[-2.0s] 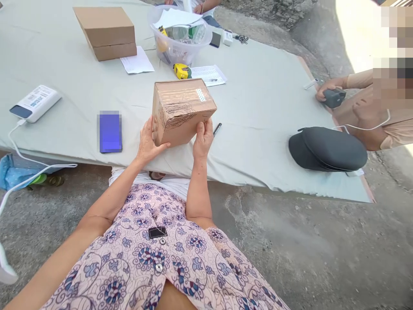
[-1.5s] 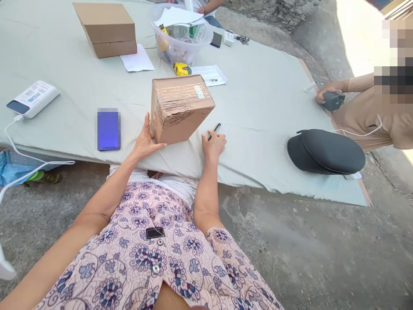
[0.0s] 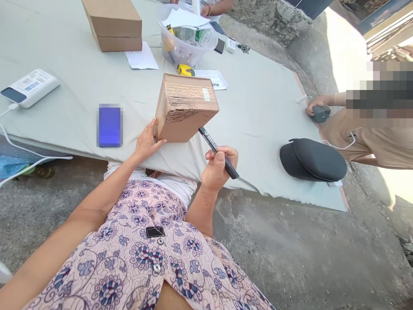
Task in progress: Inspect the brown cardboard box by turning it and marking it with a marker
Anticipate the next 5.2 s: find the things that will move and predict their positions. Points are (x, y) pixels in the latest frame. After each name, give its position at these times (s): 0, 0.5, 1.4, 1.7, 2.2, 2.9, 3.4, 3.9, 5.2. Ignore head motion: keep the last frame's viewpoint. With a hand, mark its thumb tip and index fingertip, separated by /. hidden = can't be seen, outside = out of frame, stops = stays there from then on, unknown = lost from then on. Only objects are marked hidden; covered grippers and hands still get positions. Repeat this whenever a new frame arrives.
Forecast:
black marker: (218, 152) (189, 145) (190, 143) (191, 143) (193, 144) (221, 143) (215, 139) stops
smartphone with blue screen: (110, 126) (110, 126) (110, 126) (110, 126) (110, 126) (110, 126) (110, 125) (117, 127) (176, 138)
left hand: (168, 140)/(156, 118) (166, 140)/(156, 119) (171, 135)/(171, 140) (174, 136)/(171, 139) (177, 141)/(173, 140) (138, 127)/(140, 125) (100, 123)/(101, 126) (104, 122)/(103, 122) (163, 137)/(157, 136)
right hand: (219, 151)/(214, 151) (188, 143)/(185, 144) (202, 144)/(192, 135) (205, 142)/(191, 136) (203, 143)/(188, 138) (216, 141)/(218, 139) (204, 144)/(208, 140) (209, 145)/(213, 138) (169, 171)/(170, 155)

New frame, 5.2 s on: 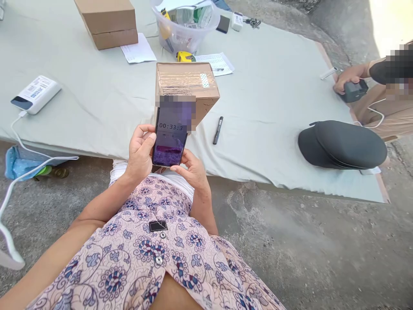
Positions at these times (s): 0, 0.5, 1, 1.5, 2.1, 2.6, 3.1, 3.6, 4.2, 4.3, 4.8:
brown cardboard box with scribbles and sticker: (188, 89) (188, 89) (188, 89) (188, 89) (190, 97) (174, 110) (174, 110) (173, 112) (170, 133) (170, 133) (174, 121)
smartphone with blue screen: (172, 133) (141, 119) (113, 122) (109, 123) stops
left hand: (158, 133)/(153, 131) (127, 119)/(122, 120) (104, 118)/(100, 120) (129, 102)/(112, 80) (169, 105)/(173, 86) (148, 118)/(153, 117) (172, 117)/(154, 91) (172, 122)/(159, 102) (151, 119)/(145, 101) (155, 120)/(151, 109) (179, 141)/(160, 122)
right hand: (169, 167)/(170, 150) (187, 144)/(189, 135) (189, 135)/(197, 123) (188, 137)/(188, 128) (200, 137)/(203, 129) (201, 132)/(208, 119) (191, 128)/(205, 119) (203, 126)/(204, 124) (210, 139)/(220, 125) (210, 139)/(215, 127) (185, 140)/(205, 129)

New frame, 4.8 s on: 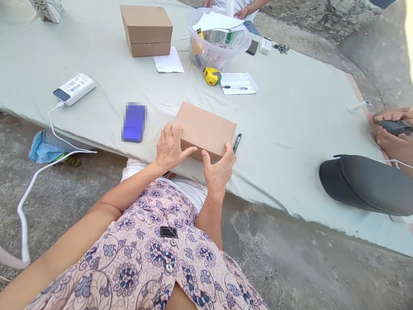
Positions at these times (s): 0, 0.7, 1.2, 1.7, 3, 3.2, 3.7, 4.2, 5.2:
brown cardboard box with scribbles and sticker: (205, 131) (210, 122) (208, 127) (209, 130) (208, 129) (206, 130) (207, 131) (209, 121) (199, 119)
left hand: (198, 149)/(182, 128) (182, 135)/(175, 112) (185, 135)/(174, 127) (187, 132)/(174, 128) (188, 138)/(174, 128) (190, 137)/(173, 125) (189, 141)/(176, 129) (182, 134)/(174, 120) (175, 132)/(177, 124)
right hand: (203, 150)/(225, 142) (213, 149)/(241, 141) (223, 151)/(220, 155) (224, 149)/(223, 154) (214, 149)/(223, 152) (217, 150)/(224, 150) (215, 150)/(224, 149) (219, 151)/(223, 143) (226, 151)/(215, 151)

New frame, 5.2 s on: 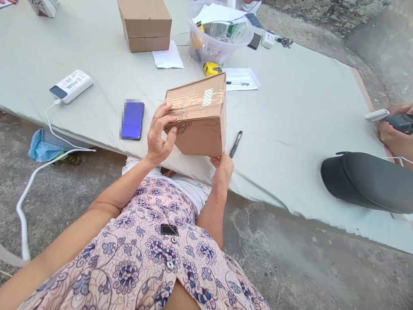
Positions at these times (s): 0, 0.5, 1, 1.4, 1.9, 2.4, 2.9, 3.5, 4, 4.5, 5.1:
brown cardboard box with scribbles and sticker: (198, 116) (220, 127) (210, 130) (209, 129) (206, 128) (210, 128) (218, 131) (214, 128) (210, 125) (208, 124) (208, 122)
left hand: (174, 130)/(176, 121) (188, 145)/(204, 140) (187, 147)/(189, 121) (188, 142)/(189, 124) (187, 147)/(179, 110) (187, 158)/(181, 119) (194, 164)/(186, 124) (191, 159)/(184, 118) (188, 154)/(182, 116) stops
right hand: (227, 149)/(216, 149) (243, 159)/(233, 144) unknown

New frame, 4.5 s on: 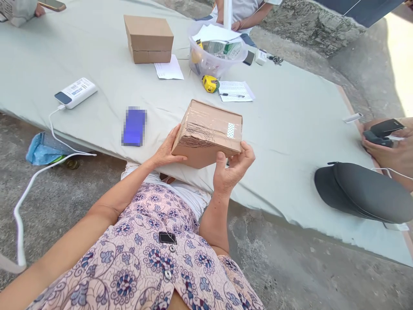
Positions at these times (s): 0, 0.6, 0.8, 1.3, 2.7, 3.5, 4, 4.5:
black marker: hidden (229, 161) (232, 157) (242, 147) (206, 160) (190, 161) (184, 161) (211, 164)
left hand: (187, 160)/(180, 123) (187, 160)/(179, 123) (186, 157)/(179, 123) (185, 155)/(178, 123) (166, 145)/(166, 133) unknown
right hand: (219, 153)/(242, 139) (235, 144)/(238, 140) (227, 153)/(227, 148) (238, 156)/(234, 149) (204, 164)/(200, 155) (190, 158)/(182, 155) (185, 157)/(176, 157) (208, 166)/(195, 150)

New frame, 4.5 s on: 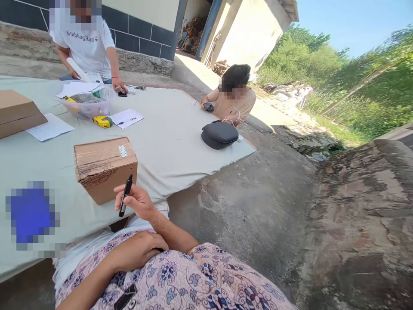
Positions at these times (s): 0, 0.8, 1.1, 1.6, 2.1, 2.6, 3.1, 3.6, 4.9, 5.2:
black marker: (125, 195) (135, 192) (133, 193) (133, 188) (136, 188) (135, 188) (135, 209) (118, 203) (130, 217) (100, 217)
right hand: (124, 199)/(113, 191) (136, 188)/(128, 184) (130, 194)/(124, 191) (135, 181)/(132, 184) (137, 182)/(133, 185) (140, 187)/(142, 171) (141, 195)/(121, 204) (109, 206)/(104, 201) (120, 211)/(114, 207) (91, 215)/(86, 211)

